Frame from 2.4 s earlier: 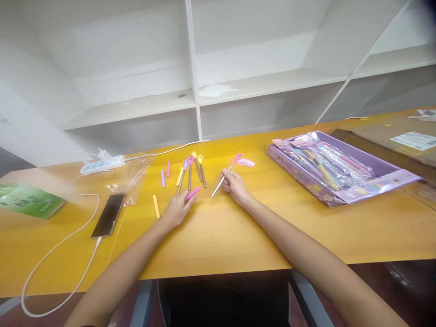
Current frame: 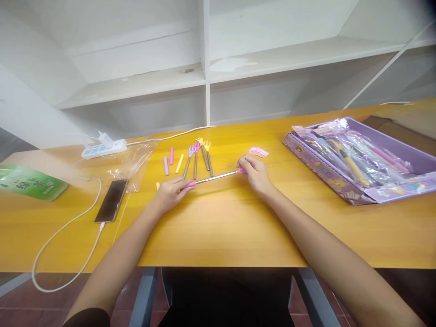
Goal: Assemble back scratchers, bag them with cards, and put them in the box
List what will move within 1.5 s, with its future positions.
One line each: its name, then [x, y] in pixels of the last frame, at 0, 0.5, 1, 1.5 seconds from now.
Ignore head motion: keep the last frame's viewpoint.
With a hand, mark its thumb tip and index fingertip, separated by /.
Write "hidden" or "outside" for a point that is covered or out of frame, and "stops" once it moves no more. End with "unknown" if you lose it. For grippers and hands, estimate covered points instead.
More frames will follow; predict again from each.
telescopic metal rod with pink claw: [222, 176] [218, 179] [203, 214] [214, 215]
pink handle sleeve: [189, 185] [184, 187] [156, 309] hidden
left hand: [192, 188]/[194, 184] [177, 181]/[184, 180] [190, 176]/[194, 184] [191, 183]/[194, 190]
right hand: [239, 159]/[239, 168] [235, 162]/[235, 171] [205, 184]/[215, 197] [213, 183]/[225, 193]

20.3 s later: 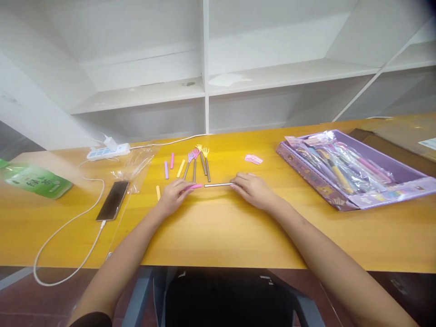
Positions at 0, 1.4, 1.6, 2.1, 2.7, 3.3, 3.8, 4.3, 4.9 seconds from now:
telescopic metal rod with pink claw: [225, 184] [226, 186] [226, 187] [224, 192] [224, 192] [223, 192] [222, 199] [220, 202] [218, 206]
pink handle sleeve: [194, 187] [194, 189] [195, 190] [195, 194] [197, 194] [196, 196] [200, 201] [203, 204] [205, 207]
left hand: [191, 190]/[196, 185] [192, 191]/[194, 188] [192, 192]/[196, 188] [192, 195]/[198, 191] [194, 195]/[197, 192] [191, 198]/[189, 198] [196, 203]/[196, 203] [198, 207]/[199, 206] [200, 209]/[200, 208]
right hand: [231, 186]/[230, 188] [234, 188]/[230, 188] [234, 189]/[230, 189] [231, 193]/[228, 191] [228, 193]/[228, 193] [234, 193]/[235, 197] [227, 199]/[229, 203] [224, 202]/[226, 207] [221, 205]/[225, 211]

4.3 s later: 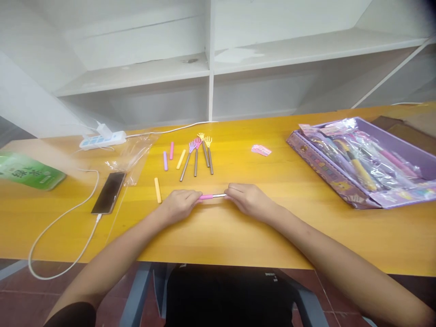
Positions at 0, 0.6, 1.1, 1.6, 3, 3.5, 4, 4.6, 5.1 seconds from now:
telescopic metal rod with pink claw: [222, 195] [220, 199] [215, 201] [215, 177] [235, 164] [232, 154] [215, 166] [213, 162] [235, 167]
left hand: [199, 200]/[200, 199] [201, 203]/[201, 201] [207, 206]/[206, 206] [210, 182]/[204, 180] [137, 173]/[139, 174] [150, 168]/[151, 169] [197, 171]/[198, 171] [205, 165]/[202, 164] [145, 173]/[143, 175]
right hand: [227, 196]/[229, 201] [224, 199]/[228, 205] [214, 203]/[219, 205] [217, 178]/[221, 181] [337, 162]/[328, 160] [317, 151]/[304, 146] [230, 167]/[228, 166] [228, 162]/[224, 163] [344, 165]/[331, 168]

